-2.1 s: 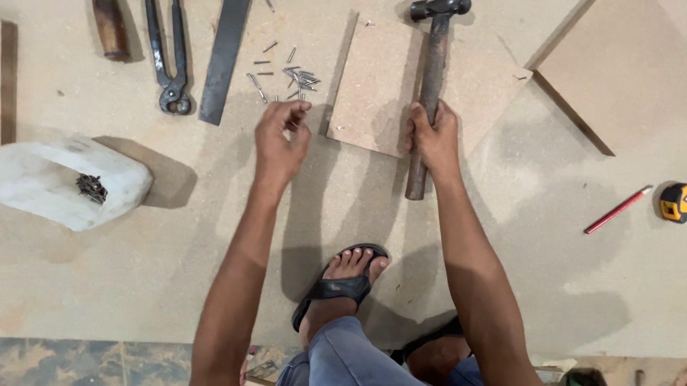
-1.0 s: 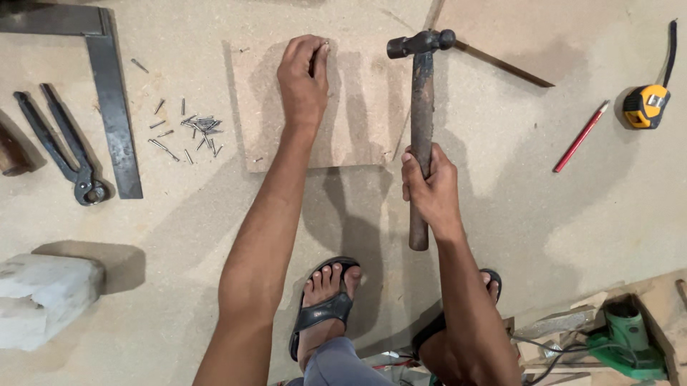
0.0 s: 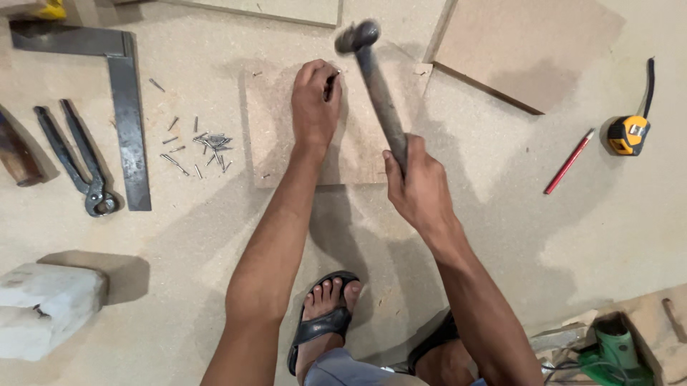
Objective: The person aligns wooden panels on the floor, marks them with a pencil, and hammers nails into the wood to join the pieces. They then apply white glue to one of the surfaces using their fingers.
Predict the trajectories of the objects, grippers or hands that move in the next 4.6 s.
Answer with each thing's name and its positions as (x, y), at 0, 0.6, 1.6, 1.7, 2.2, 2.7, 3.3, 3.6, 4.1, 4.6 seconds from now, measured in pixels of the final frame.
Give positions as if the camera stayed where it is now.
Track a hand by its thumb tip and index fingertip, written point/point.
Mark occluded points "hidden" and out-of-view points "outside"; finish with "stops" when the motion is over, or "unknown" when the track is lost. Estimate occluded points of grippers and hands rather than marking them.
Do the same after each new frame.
ball-peen hammer: (384, 107) (445, 111) (400, 123) (398, 124) (397, 131) (405, 131) (398, 159) (387, 173) (368, 188) (373, 193)
left hand: (334, 80)/(331, 67) (317, 74)/(313, 66) (209, 128)/(207, 120) (215, 133)/(215, 125) (222, 136)/(220, 125) (310, 156)/(312, 144) (322, 158)/(320, 152) stops
right hand: (390, 153)/(404, 143) (405, 158)/(421, 147) (382, 159)/(386, 165) (381, 159)/(384, 166) (379, 164)/(383, 168) (393, 161)/(398, 166) (397, 192)/(401, 194) (389, 206)/(396, 207) (380, 218)/(392, 208) (385, 226)/(395, 212)

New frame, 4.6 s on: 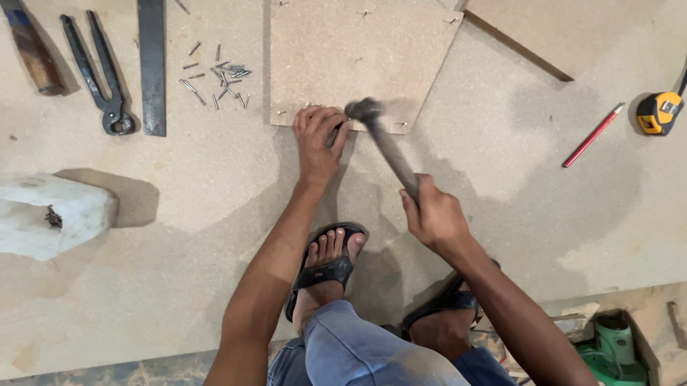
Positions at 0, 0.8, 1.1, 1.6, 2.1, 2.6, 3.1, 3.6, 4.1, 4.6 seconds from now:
ball-peen hammer: (395, 159) (477, 181) (393, 151) (393, 68) (357, 35) (355, 45) (353, 42) (353, 41) (350, 44) (356, 41)
left hand: (347, 125)/(343, 117) (323, 132)/(327, 93) (324, 125)/(331, 91) (346, 139)/(354, 120) (224, 107)/(216, 93) (223, 97)/(226, 77) (218, 105)/(226, 73) (223, 95)/(227, 77) (220, 71)/(221, 58) (262, 62)/(258, 53)
right hand: (406, 193)/(417, 179) (427, 199)/(432, 193) (401, 184)/(412, 172) (380, 104)/(386, 111) (344, 62)/(350, 68) (341, 67)/(348, 73) (341, 70)/(347, 75) (341, 68)/(349, 75) (339, 71)/(344, 74) (343, 66)/(349, 72)

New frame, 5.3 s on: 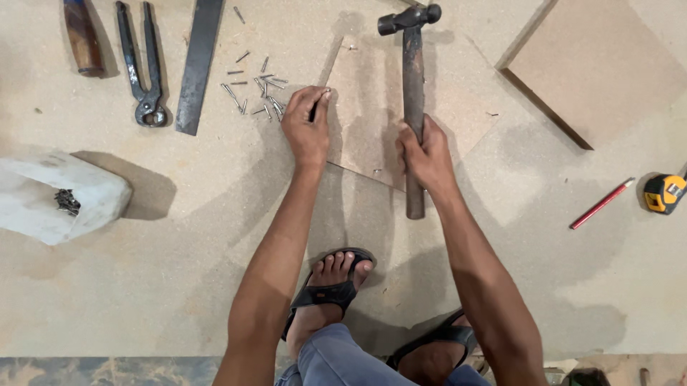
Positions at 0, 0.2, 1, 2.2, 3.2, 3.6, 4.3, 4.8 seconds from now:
ball-peen hammer: (413, 96) (403, 103) (369, 134) (419, 113) (446, 125) (485, 171) (472, 188) (455, 174)
small steel nail: hidden hidden hidden hidden hidden (418, 124) (448, 116) hidden
left hand: (326, 96)/(324, 89) (328, 99)/(325, 93) (346, 109)/(312, 77) (356, 105)/(314, 70) (254, 86)/(253, 72) (412, 129)/(420, 118) (439, 122)/(442, 113) (438, 124)/(442, 115)
right hand: (401, 125)/(401, 130) (400, 142)/(409, 137) (377, 171)/(390, 161) (404, 148)/(412, 148) (426, 148)/(427, 153) (461, 189)/(459, 193) (452, 206)/(450, 209) (444, 204)/(454, 203)

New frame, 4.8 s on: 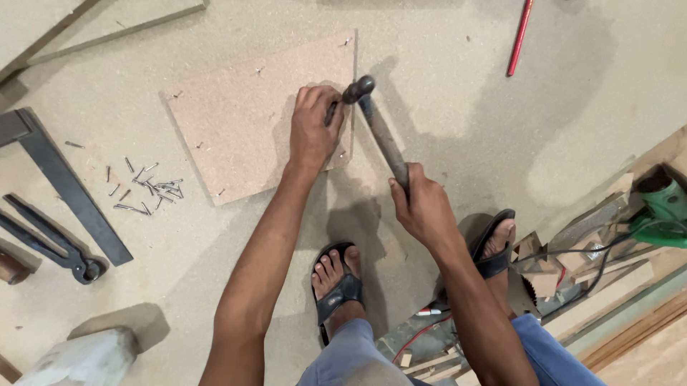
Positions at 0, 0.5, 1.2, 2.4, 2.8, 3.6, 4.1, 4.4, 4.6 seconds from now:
ball-peen hammer: (388, 145) (387, 142) (468, 137) (308, 158) (283, 178) (275, 171) stops
left hand: (343, 106)/(340, 97) (341, 108)/(338, 97) (310, 113)/(315, 87) (222, 214)/(212, 208) (186, 240)/(161, 230) (152, 231)/(145, 233) (175, 228)/(175, 213) (164, 241)/(152, 227) (150, 235)/(141, 226)
right hand: (394, 181)/(403, 173) (394, 177)/(406, 167) (423, 189)/(430, 183) (312, 197)/(317, 193) (289, 214)/(294, 208) (285, 210)/(290, 205) (284, 208)/(289, 203) stops

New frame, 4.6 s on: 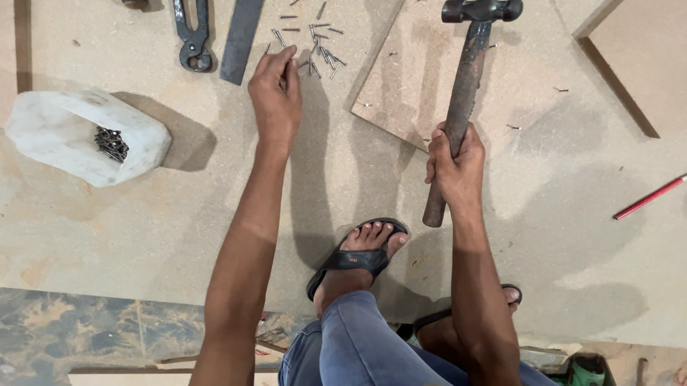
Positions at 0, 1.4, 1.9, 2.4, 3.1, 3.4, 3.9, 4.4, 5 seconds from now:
ball-peen hammer: (463, 96) (426, 97) (427, 98) (425, 100) (424, 102) (422, 103) (427, 102) (536, 138) (579, 169)
small steel nail: hidden hidden hidden hidden hidden hidden hidden (448, 109) (502, 86)
left hand: (295, 64)/(297, 49) (323, 93)/(330, 76) (333, 90)/(346, 75) (323, 107)/(333, 89) (319, 111)/(328, 92) (321, 110)/(325, 87) (316, 78)/(310, 73) (442, 117)/(448, 101) (495, 90)/(499, 83)
right hand: (437, 131)/(439, 133) (409, 128)/(411, 128) (410, 129)/(411, 128) (407, 129)/(409, 130) (406, 132)/(409, 132) (404, 133)/(407, 133) (409, 133)/(411, 133) (499, 163)/(497, 164) (540, 188)/(537, 189)

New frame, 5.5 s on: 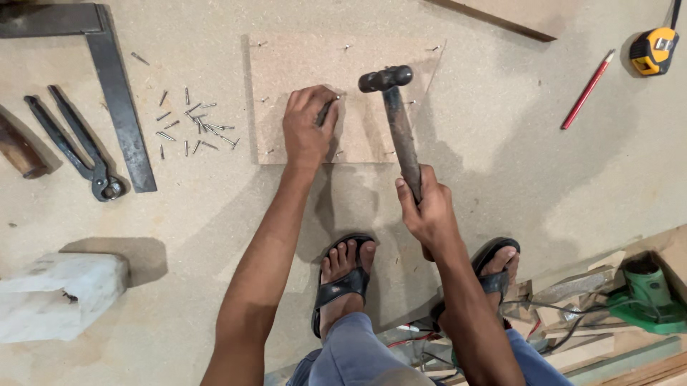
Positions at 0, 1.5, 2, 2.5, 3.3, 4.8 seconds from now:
ball-peen hammer: (404, 148) (380, 134) (414, 115) (649, 144) (590, 248) (590, 248)
tapered wooden panel with nails: (340, 100) (340, 100) (340, 100) (340, 100) (373, 100) (305, 153)
small steel nail: (347, 47) (347, 47) (347, 47) (347, 47) (382, 44) hidden
small steel nail: (339, 153) (339, 153) (339, 153) (339, 153) (353, 163) hidden
small steel nail: (338, 96) (338, 101) (338, 101) (338, 101) (362, 105) hidden
left hand: (334, 103)/(332, 95) (309, 105)/(311, 86) (306, 107)/(310, 86) (302, 107)/(305, 92) (302, 60)/(254, 30) outside/(1, 65)
right hand: (399, 180)/(406, 176) (386, 178)/(397, 163) (411, 158)/(424, 151) (644, 177)/(675, 188) (456, 73)/(464, 75) (310, 40)/(300, 0)

